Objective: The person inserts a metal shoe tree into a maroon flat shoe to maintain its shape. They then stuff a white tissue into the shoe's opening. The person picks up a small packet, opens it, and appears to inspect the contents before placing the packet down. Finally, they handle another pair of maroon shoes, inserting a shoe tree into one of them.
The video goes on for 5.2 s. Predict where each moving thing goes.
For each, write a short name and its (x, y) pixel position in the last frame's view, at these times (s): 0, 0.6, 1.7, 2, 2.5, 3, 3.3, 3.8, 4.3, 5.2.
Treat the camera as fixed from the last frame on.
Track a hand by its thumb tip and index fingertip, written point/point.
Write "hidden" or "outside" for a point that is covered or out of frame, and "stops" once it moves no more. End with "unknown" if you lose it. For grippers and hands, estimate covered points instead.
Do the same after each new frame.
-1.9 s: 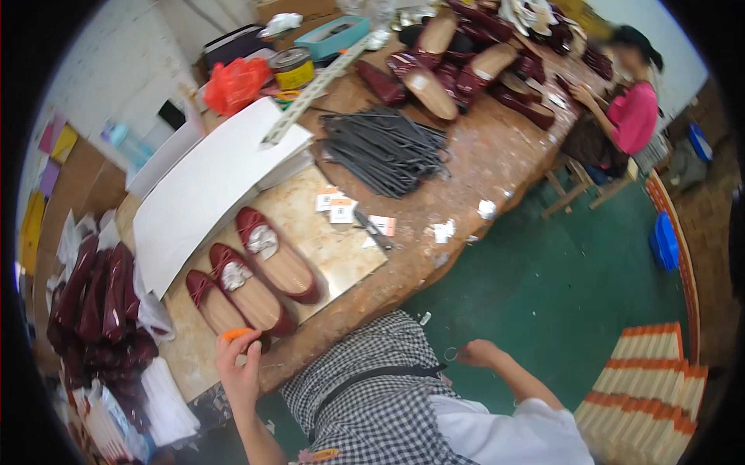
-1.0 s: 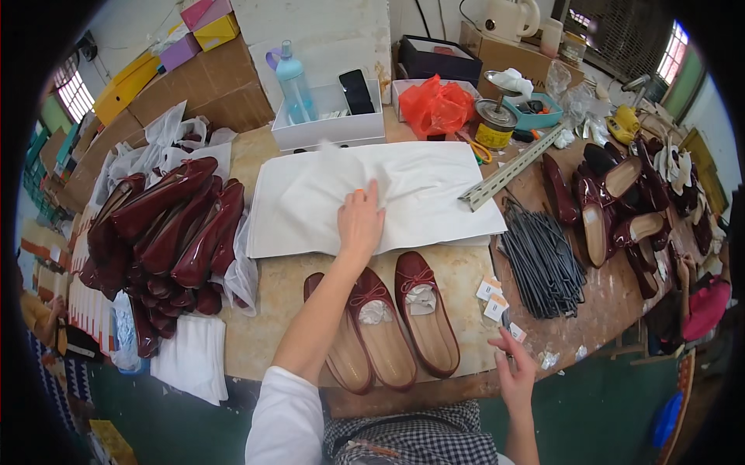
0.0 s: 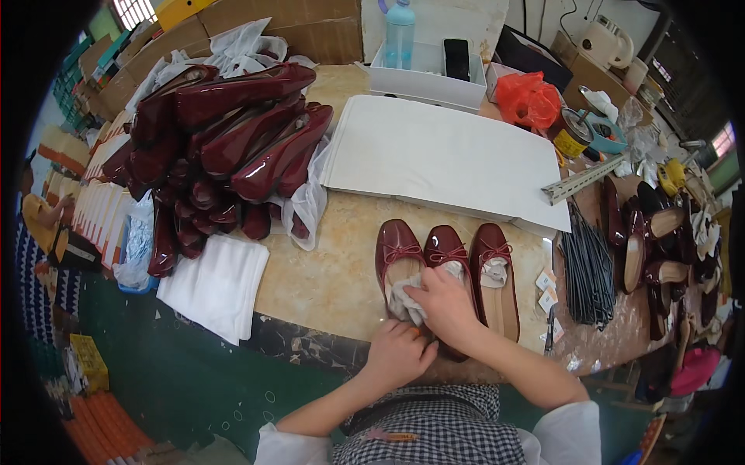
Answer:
maroon flat shoe with bow: (402, 274) (406, 285) (405, 271) (420, 268) (420, 281) (363, 283) stops
maroon flat shoe with bow: (448, 267) (448, 267) (448, 267) (448, 267) (448, 267) (448, 267) (442, 296) (530, 307) (534, 304) (530, 292)
white tissue sheet: (407, 299) (394, 262) (399, 243) (418, 242) (420, 248) hidden hidden hidden hidden hidden
dark shoe tree rod: hidden hidden (568, 273) (459, 287) (441, 286) (358, 286) stops
dark shoe tree rod: hidden hidden hidden hidden hidden (570, 271) (563, 272) (568, 306) (558, 301) (550, 302)
left hand: (433, 344)/(421, 345) (436, 349)/(426, 348) (363, 288)/(402, 284) (382, 287)/(407, 273) (384, 313)/(409, 287) (341, 281)/(324, 255) (399, 278)/(398, 258) (512, 306)/(511, 293) (525, 310)/(523, 300) (522, 300)/(520, 293)
right hand: (424, 291)/(415, 280) (400, 257)/(410, 216) (564, 302)/(566, 289) (487, 337)/(481, 310) (456, 325)/(465, 303) (567, 293)/(570, 291) (556, 299)/(557, 304) (551, 337)/(558, 328) (536, 336)/(553, 313) (530, 339)/(544, 313)

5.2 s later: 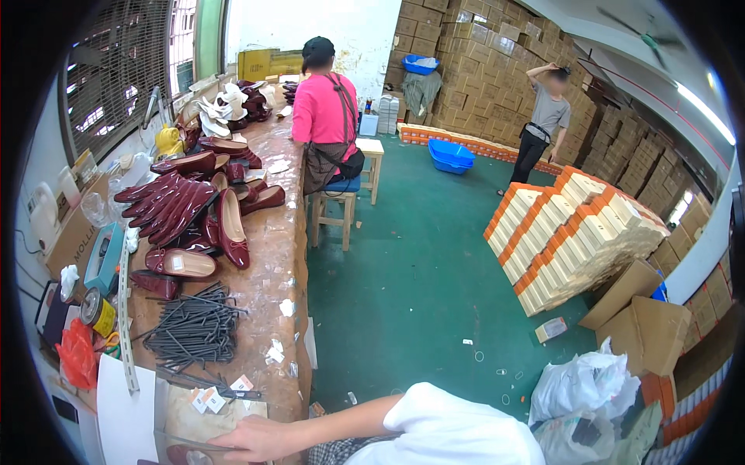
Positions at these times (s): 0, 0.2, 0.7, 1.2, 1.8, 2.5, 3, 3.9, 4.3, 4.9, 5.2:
maroon flat shoe with bow: (196, 456) (197, 457) (204, 460) (209, 458) outside outside outside outside stops
maroon flat shoe with bow: (212, 462) (212, 462) (212, 462) (212, 462) (212, 462) (212, 462) (212, 462) outside outside outside outside
dark shoe tree rod: (196, 443) (192, 442) (196, 447) (196, 453) outside outside outside hidden hidden hidden hidden
dark shoe tree rod: hidden hidden hidden hidden hidden hidden (184, 384) (197, 386) (206, 459) (207, 464) outside
left hand: (212, 445)/(214, 431) (210, 447)/(213, 433) (208, 456)/(211, 441) outside/(210, 450) outside outside outside outside outside outside outside
right hand: (233, 456)/(208, 444) (230, 459)/(200, 445) outside outside/(215, 461) outside outside (210, 416)/(207, 408) (222, 404)/(209, 391) (233, 460)/(209, 454) outside/(214, 464) outside

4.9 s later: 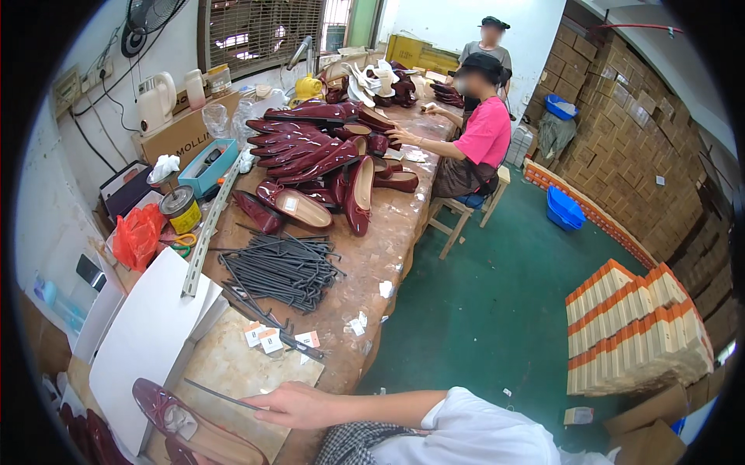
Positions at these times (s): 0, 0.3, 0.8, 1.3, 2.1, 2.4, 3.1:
maroon flat shoe with bow: (186, 455) (186, 455) (186, 455) (186, 455) (186, 455) outside hidden
maroon flat shoe with bow: (196, 429) (206, 428) (211, 437) (215, 440) (232, 431) (241, 454) hidden
dark shoe tree rod: (223, 396) (229, 415) (222, 431) (218, 431) (240, 425) (245, 461) hidden
left hand: (192, 451)/(194, 426) (199, 459)/(206, 437) outside/(217, 443) outside/(219, 444) (248, 442)/(235, 431) outside/(208, 462) unknown
right hand: (257, 417)/(237, 401) (263, 433)/(238, 413) (248, 449)/(228, 436) (246, 450)/(228, 441) (263, 448)/(244, 429) (278, 406)/(258, 394) (277, 398)/(272, 393)

